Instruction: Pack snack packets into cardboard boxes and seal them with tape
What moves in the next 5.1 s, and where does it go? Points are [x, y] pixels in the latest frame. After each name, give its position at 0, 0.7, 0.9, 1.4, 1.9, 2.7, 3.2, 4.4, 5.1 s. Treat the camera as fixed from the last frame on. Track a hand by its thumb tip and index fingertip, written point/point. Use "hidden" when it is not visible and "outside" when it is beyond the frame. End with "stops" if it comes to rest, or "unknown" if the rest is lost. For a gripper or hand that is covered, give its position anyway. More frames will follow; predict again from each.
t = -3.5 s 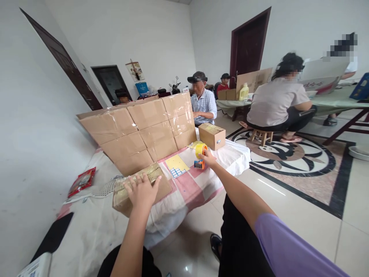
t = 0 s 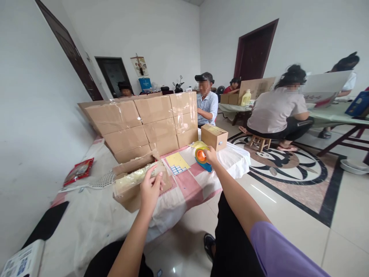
cardboard box with yellowish tape: [137, 183] [137, 183] [137, 183] [137, 183] [137, 182] [137, 181] [137, 181] [138, 179] [144, 174]
left hand: [163, 172]/[157, 165] [156, 170]/[153, 163] [152, 169]/[149, 162] [135, 165]/[133, 154] [145, 173]/[143, 167] [152, 176]/[148, 168] [152, 175]/[147, 167] [148, 178]/[156, 169] [146, 180]/[158, 175]

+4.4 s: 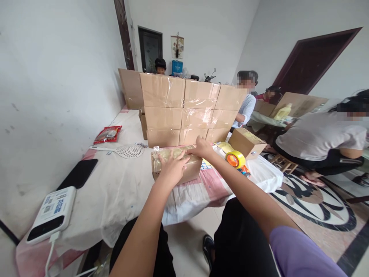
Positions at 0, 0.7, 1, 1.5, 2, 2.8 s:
cardboard box with yellowish tape: [178, 165] [185, 161] [190, 162] [316, 170] [273, 157] [264, 142]
left hand: [184, 166]/[191, 159] [183, 169]/[193, 166] [182, 170]/[192, 166] [202, 169]/[211, 162] [200, 165]/[195, 171] [181, 155]/[178, 153]

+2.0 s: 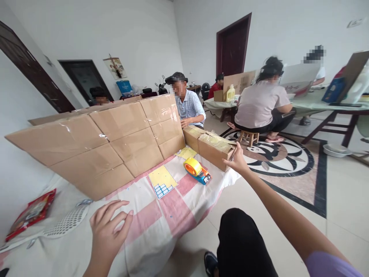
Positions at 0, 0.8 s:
cardboard box with yellowish tape: [217, 150] [197, 144]
left hand: [131, 211]/[129, 222] [108, 209]/[112, 202]
right hand: [222, 160]/[237, 142] [173, 144]/[177, 130]

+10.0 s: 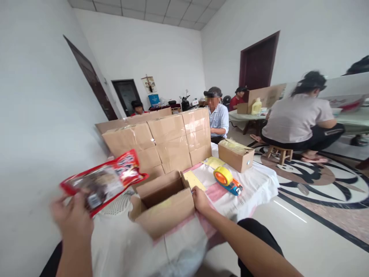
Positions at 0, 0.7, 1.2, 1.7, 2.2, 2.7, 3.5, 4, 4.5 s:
tape dispenser with yellow roll: [227, 180] [227, 180] [227, 180] [227, 180] [227, 182] [223, 186] [226, 186] [223, 193] [224, 193]
brown cardboard box: [163, 204] [166, 207] [170, 213] [175, 215] [175, 215] [170, 224] stops
right hand: [195, 195]/[192, 193] [188, 188]/[183, 185] [186, 187]/[182, 178] [190, 187]/[186, 184] [221, 177]/[225, 176] [221, 179]/[218, 178] [234, 169]/[231, 177] [220, 175]/[222, 179] unknown

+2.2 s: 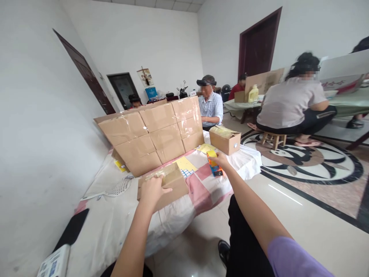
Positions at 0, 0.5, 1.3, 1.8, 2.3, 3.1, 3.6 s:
tape dispenser with yellow roll: [214, 162] [205, 163] [210, 163] [209, 170] [209, 171] [209, 171] [211, 167]
left hand: [170, 189]/[163, 178] [191, 178]/[188, 173] [210, 177]/[211, 179] [210, 182]/[210, 185] stops
right hand: [208, 158]/[211, 157] [202, 155]/[202, 156] [215, 148]/[214, 155] [206, 155]/[209, 159] unknown

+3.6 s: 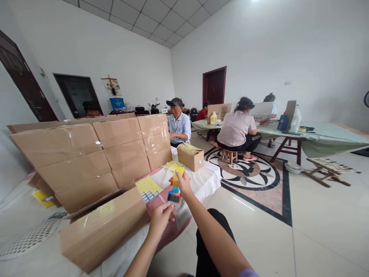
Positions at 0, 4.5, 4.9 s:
left hand: [176, 203]/[175, 208] [174, 199]/[167, 211] [175, 201]/[169, 207]
right hand: [176, 169]/[176, 173] [186, 172]/[179, 179] [184, 170]/[177, 176]

